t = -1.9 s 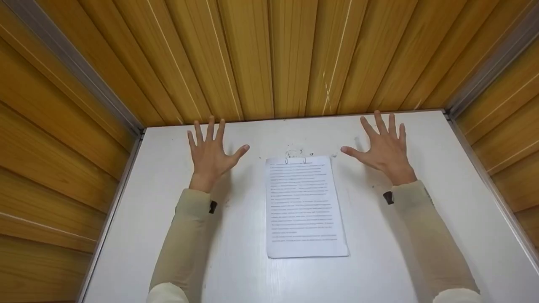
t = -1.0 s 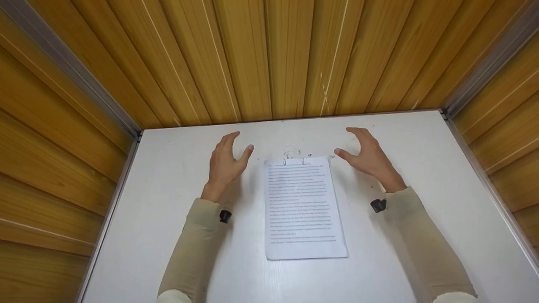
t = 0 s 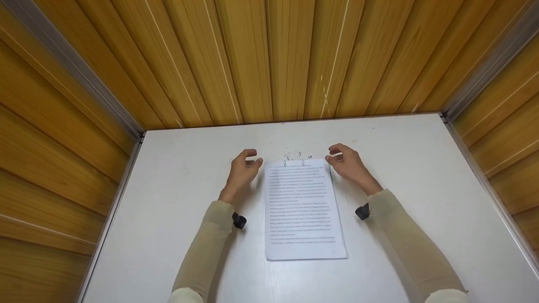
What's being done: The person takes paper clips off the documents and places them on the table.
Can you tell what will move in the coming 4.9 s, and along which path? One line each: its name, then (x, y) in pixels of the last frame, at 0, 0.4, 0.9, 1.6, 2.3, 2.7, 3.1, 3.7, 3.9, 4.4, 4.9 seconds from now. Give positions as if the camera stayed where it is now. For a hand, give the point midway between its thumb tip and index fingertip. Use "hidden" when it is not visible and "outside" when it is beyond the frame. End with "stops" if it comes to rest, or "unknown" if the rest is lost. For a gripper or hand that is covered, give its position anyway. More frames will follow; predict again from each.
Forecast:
left hand: (264, 157) (267, 162) (268, 166) stops
right hand: (333, 156) (332, 160) (332, 164) (332, 165) (334, 164) (333, 163) (333, 161) (329, 153) (323, 153) (309, 157) (308, 161)

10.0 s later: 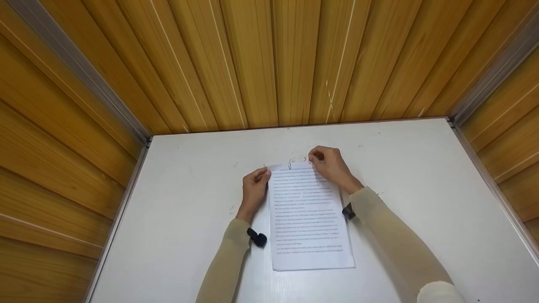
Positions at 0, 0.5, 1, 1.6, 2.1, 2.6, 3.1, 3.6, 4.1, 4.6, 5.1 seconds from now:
red paper clip: (309, 161) (317, 155) (325, 154) (340, 155) (348, 163) (350, 172) stops
right hand: (314, 160) (322, 152) (331, 150) (346, 150) (355, 160) (356, 171) (355, 172) (356, 172) (351, 161) (332, 152) (315, 154)

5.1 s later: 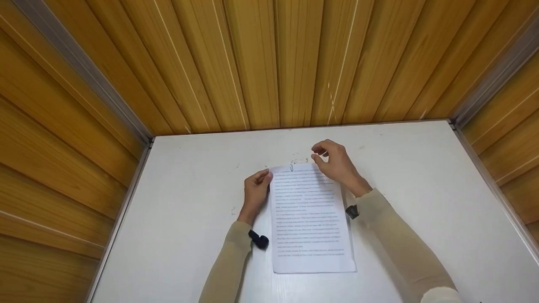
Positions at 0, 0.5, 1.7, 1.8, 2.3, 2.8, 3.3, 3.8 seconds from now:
right hand: (317, 156) (302, 162) (294, 170) (294, 170) (295, 169) stops

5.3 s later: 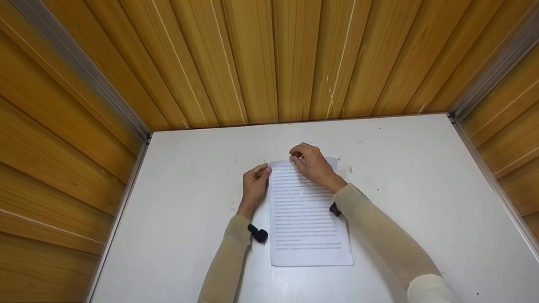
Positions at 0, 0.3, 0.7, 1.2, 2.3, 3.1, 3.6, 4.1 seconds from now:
dark green paper clip: (291, 159) (291, 160) (291, 160) (290, 159) (291, 155) (309, 156) (329, 154) (344, 155)
right hand: (294, 158) (294, 159) (294, 160) (294, 159) (296, 155) (314, 154) (334, 152) (350, 152)

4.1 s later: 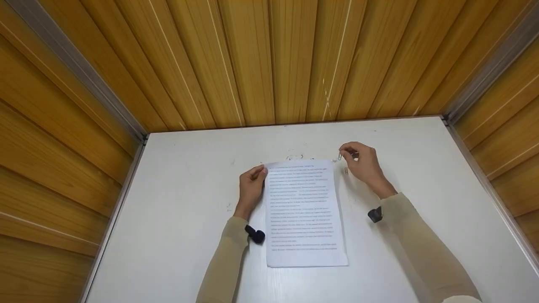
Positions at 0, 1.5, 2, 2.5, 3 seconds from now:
dark green paper clip: (339, 157) (356, 169) stops
right hand: (346, 154) (361, 167) stops

